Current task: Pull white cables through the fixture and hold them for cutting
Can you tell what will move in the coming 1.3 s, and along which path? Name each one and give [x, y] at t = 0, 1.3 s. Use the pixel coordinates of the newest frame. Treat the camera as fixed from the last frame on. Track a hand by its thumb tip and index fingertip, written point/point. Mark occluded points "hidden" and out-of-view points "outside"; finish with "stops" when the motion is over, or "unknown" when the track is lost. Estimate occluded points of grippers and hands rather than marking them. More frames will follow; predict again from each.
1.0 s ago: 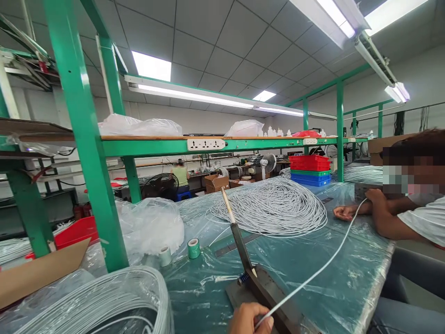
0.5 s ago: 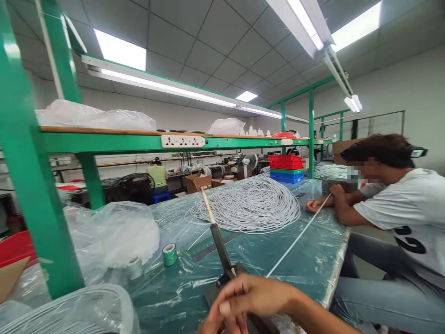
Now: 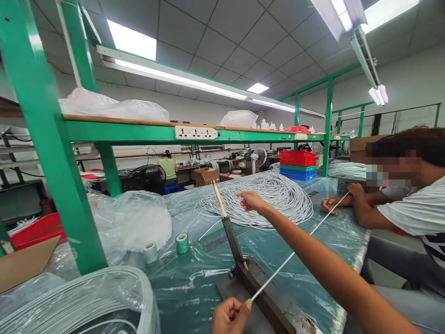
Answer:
cutter lever with wooden handle: [227, 223] [310, 272]
left hand: [251, 296]/[240, 319] [249, 305]/[243, 323]
right hand: [238, 194]/[236, 197] [301, 263]/[296, 266]

